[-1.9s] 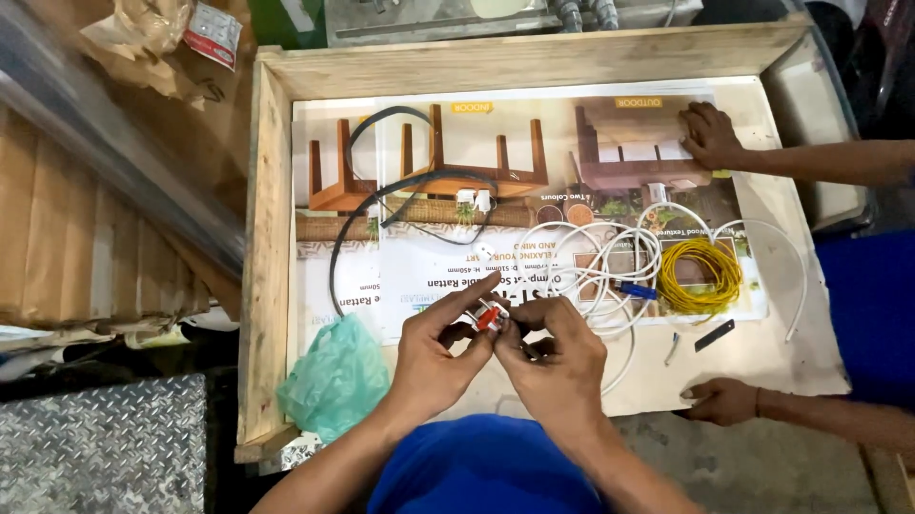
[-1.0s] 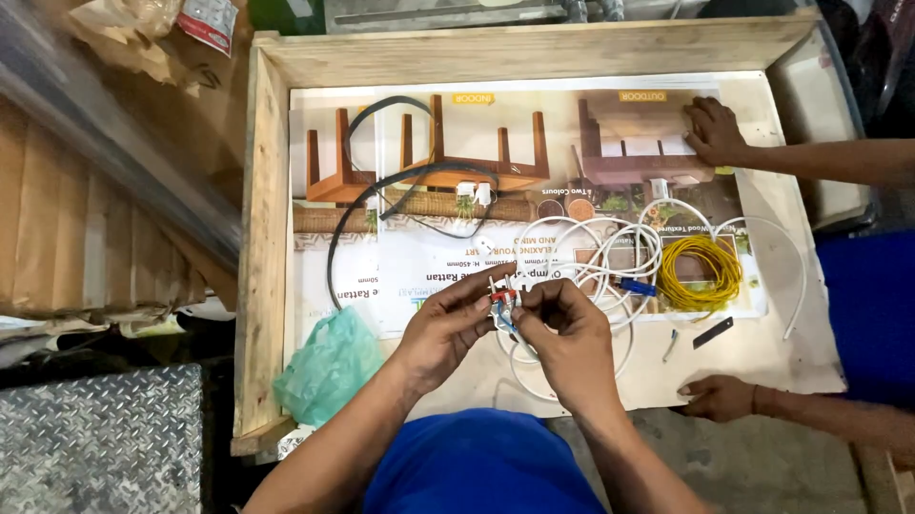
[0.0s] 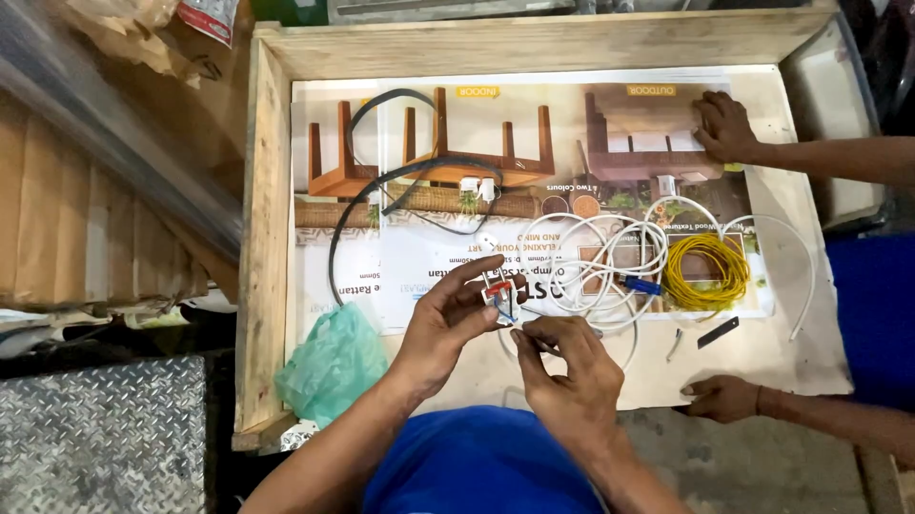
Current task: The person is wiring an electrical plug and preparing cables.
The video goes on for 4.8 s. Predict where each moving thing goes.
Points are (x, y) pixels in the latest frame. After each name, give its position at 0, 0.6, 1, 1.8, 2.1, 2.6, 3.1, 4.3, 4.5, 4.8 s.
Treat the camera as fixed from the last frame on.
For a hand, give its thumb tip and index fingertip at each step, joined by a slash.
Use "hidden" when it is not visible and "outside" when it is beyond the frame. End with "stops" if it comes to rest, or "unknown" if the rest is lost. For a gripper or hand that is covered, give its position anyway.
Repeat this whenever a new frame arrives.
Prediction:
two-pin plug body with red insert: (499, 296) (494, 294) (491, 290) (505, 294) (481, 271) (481, 275) (480, 276) (434, 288) (437, 289) (442, 284)
white electrical cable: (603, 266) (602, 267) (602, 266) (598, 268) (598, 265) (600, 266) (601, 266) (594, 261) (592, 257) (586, 252)
left hand: (497, 319)/(500, 261) (498, 320)/(494, 254) (495, 311)/(500, 266) (503, 315)/(500, 274) (484, 292)/(478, 248) (486, 296)/(479, 257) (482, 298)/(478, 261) (443, 303)/(427, 275) (446, 302)/(431, 275) (453, 298)/(438, 270)
right hand: (522, 339)/(532, 328) (503, 342)/(527, 335) (509, 332)/(521, 316) (515, 306)/(525, 292) (508, 330)/(511, 311) (502, 335)/(502, 322) (502, 332)/(503, 320) (530, 248)/(524, 231) (506, 257)/(480, 253) (501, 248)/(481, 246)

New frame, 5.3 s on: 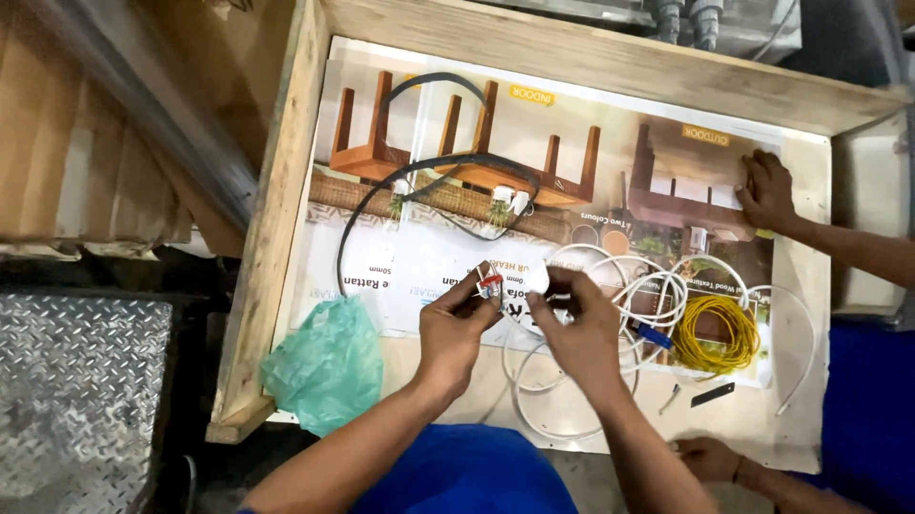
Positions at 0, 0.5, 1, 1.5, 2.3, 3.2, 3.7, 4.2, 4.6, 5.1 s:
two-pin plug body with red insert: (490, 286) (511, 295) (516, 301) (520, 303) (545, 340) (571, 376) (555, 361) (564, 376) (556, 354) (552, 370)
white plug cover: (535, 277) (516, 307) (519, 312) (525, 312) (557, 341) (595, 393) (582, 380) (600, 397) (588, 379) (585, 391)
white electrical cable: (629, 297) (613, 299) (615, 299) (617, 297) (631, 301) (649, 308) (651, 321) (664, 324) (669, 325) (672, 332)
left hand: (497, 306)/(483, 269) (508, 324)/(506, 271) (512, 326)/(511, 278) (507, 328)/(515, 286) (531, 358)/(538, 317) (550, 386)/(568, 357) (552, 386)/(563, 339) (554, 390)/(575, 356) (560, 342)/(568, 351) (549, 393)/(558, 353)
right hand: (534, 298)/(550, 273) (517, 334)/(533, 309) (523, 340)/(541, 311) (527, 338)/(548, 306) (543, 369)/(552, 317) (585, 398)/(580, 345) (553, 409)/(578, 341) (571, 400)/(588, 359) (567, 375)/(577, 346) (572, 395)/(569, 369)

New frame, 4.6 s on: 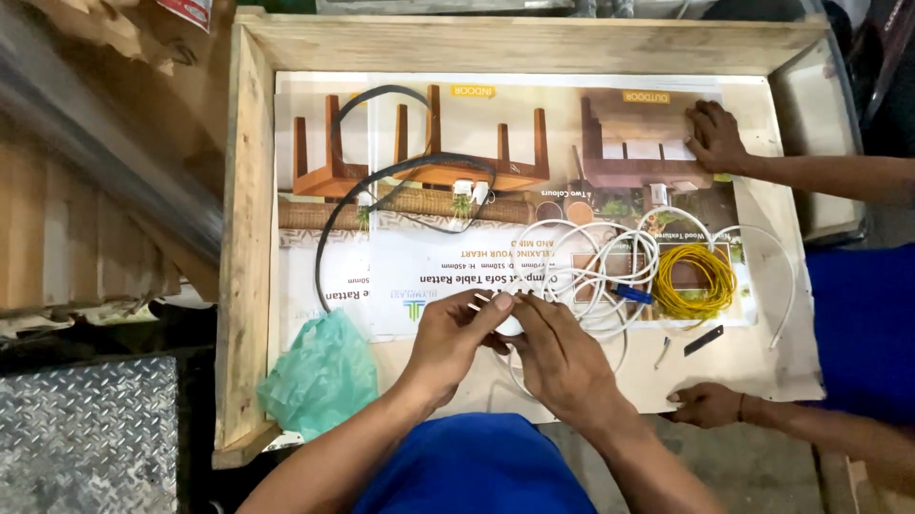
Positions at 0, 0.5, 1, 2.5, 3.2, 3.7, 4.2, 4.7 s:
two-pin plug body with red insert: (503, 316) (504, 332) (492, 322) (450, 323) (455, 292) (458, 280) stops
white plug cover: (509, 321) (508, 335) (499, 327) (457, 325) (460, 294) (463, 281) (466, 281) (469, 286)
white electrical cable: (599, 267) (607, 274) (603, 277) (586, 268) (609, 266) (590, 262) (583, 264) (581, 264)
small screw: hidden hidden hidden hidden hidden (506, 270) (475, 281) (472, 286)
left hand: (504, 304)/(516, 312) (503, 354)/(506, 315) (491, 344)/(500, 303) (457, 334)/(454, 314) (447, 292)/(451, 289) (448, 274)/(449, 275) (462, 273)/(453, 273) (462, 273)/(457, 279)
right hand: (518, 334)/(516, 303) (527, 352)/(523, 330) (510, 353)/(509, 321) (458, 340)/(455, 314) (499, 240)/(491, 232) (509, 271)/(508, 265) (486, 279)/(482, 276) (495, 281)/(479, 275)

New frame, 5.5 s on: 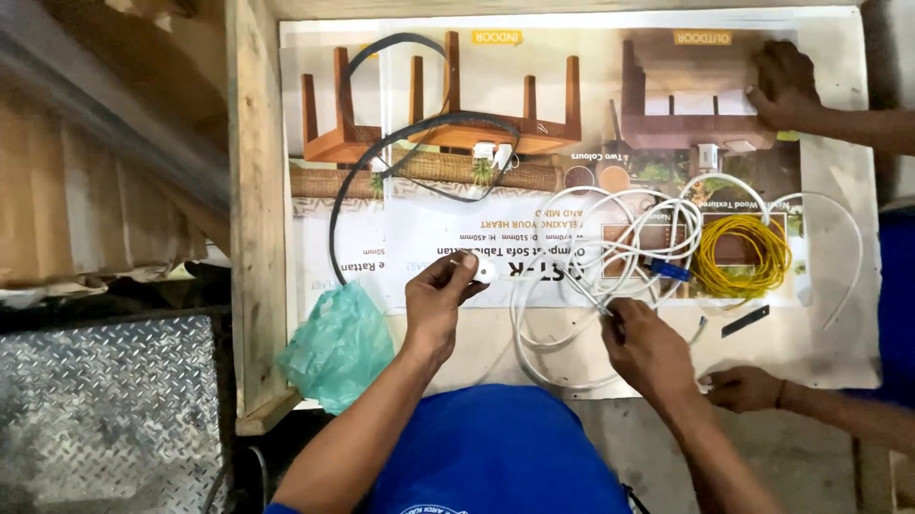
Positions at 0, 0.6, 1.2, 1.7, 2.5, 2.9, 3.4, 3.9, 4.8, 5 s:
two-pin plug body with red insert: (478, 268) (486, 272) (487, 275) (492, 277) (493, 281) (491, 278) (490, 279) (489, 279) (488, 284) (483, 295)
white plug cover: (483, 271) (493, 275) (494, 278) (501, 282) (500, 284) (498, 282) (498, 282) (496, 283) (494, 287) (488, 300)
screwdriver with dark handle: (606, 313) (563, 323) (561, 325) (553, 324) (553, 324) (558, 326) (559, 327) (570, 327) (598, 296) (602, 295)
left hand: (474, 258)/(472, 256) (480, 267)/(483, 262) (482, 271)/(484, 264) (493, 278)/(485, 268) (493, 279)/(487, 268) (485, 274)/(489, 270) (486, 274)/(488, 267) (484, 274)/(487, 269) (483, 277)/(482, 264) (473, 294)/(486, 267)
right hand: (604, 325)/(613, 309) (579, 364)/(571, 321) (573, 364)/(567, 318) (573, 367)/(556, 322) (574, 372)/(551, 326) (565, 375)/(553, 328) (565, 369)/(559, 330) (582, 356)/(581, 334) (607, 304)/(597, 293) (617, 307)/(610, 288)

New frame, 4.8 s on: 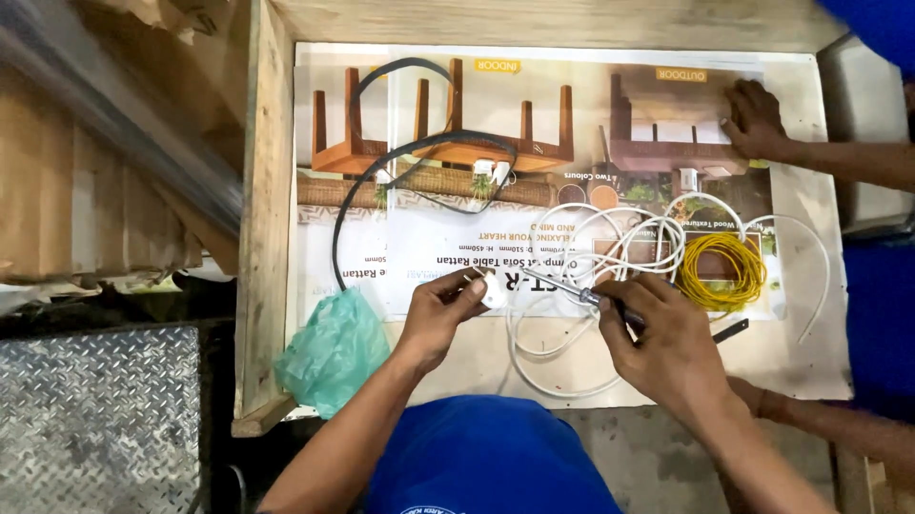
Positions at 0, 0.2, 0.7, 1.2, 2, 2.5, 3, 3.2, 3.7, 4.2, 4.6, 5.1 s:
two-pin plug body with red insert: (488, 291) (484, 299) (501, 320) (499, 317) (498, 318) (508, 334) (508, 348) (509, 347) (518, 328) (517, 297) (454, 315) (466, 316)
white plug cover: (493, 294) (489, 303) (505, 324) (503, 321) (503, 322) (511, 340) (510, 354) (511, 352) (520, 333) (521, 299) (454, 321) (467, 322)
white electrical cable: (608, 263) (605, 260) (609, 262) (608, 261) (609, 261) (628, 262) (627, 261) (624, 261) (633, 266) (624, 270) (624, 262) (624, 260)
screwdriver with dark handle: (592, 298) (595, 299) (600, 306) (598, 309) (605, 309) (532, 318) (530, 323) (533, 320) (543, 307) (606, 308) (641, 363) (607, 363)
left hand: (484, 283)/(481, 273) (475, 296)/(487, 274) (495, 322)/(509, 305) (490, 316)/(503, 298) (491, 320)/(502, 299) (501, 335)/(511, 311) (503, 350)/(515, 333) (503, 348)/(516, 331) (502, 327)/(522, 309) (500, 295)/(511, 277) (435, 301)/(476, 286) (460, 312)/(487, 288)
right hand: (602, 302)/(592, 292) (610, 306)/(603, 289) (617, 308)/(609, 304) (616, 310)/(611, 305) (623, 318)/(608, 302) (533, 320)/(521, 302) (537, 324)/(528, 320) (537, 324)/(532, 320) (551, 316)/(545, 299) (576, 327)/(576, 319) (596, 379)/(597, 371) (571, 379)/(573, 370)

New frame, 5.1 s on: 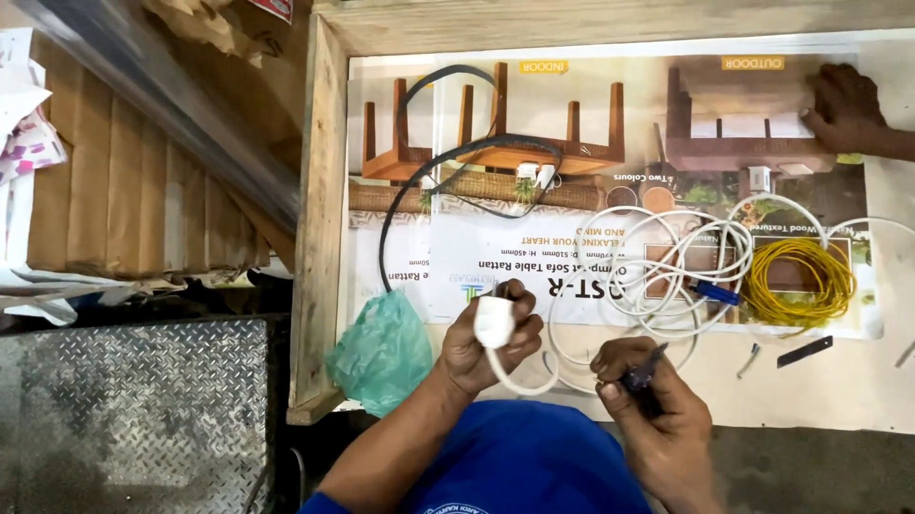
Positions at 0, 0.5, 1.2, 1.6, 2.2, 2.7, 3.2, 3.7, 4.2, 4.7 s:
two-pin plug body with red insert: (493, 318) (541, 296) (542, 302) (548, 306) (515, 284) (518, 287) stops
white plug cover: (495, 324) (545, 299) (547, 304) (554, 309) (522, 289) (523, 291) stops
screwdriver with dark handle: (639, 377) (584, 316) (569, 323) (578, 318) (618, 348) (587, 344) (581, 341) (578, 337) (564, 340) (563, 339)
left hand: (488, 314)/(516, 290) (534, 297)/(533, 277) (553, 299)/(539, 286) (560, 306)/(548, 295) (513, 284)/(514, 269) (513, 287)/(513, 273) (519, 290)/(518, 275) (526, 293)/(523, 279) (523, 295)/(516, 281) (525, 298)/(517, 285)
right hand: (599, 390)/(602, 381) (570, 332)/(573, 314) (571, 319)/(562, 312) (568, 326)/(575, 317) (639, 381)/(633, 342) (613, 393)/(586, 344) (603, 385)/(581, 342) (595, 392)/(573, 338) (587, 391)/(562, 346) (598, 379)/(579, 335)

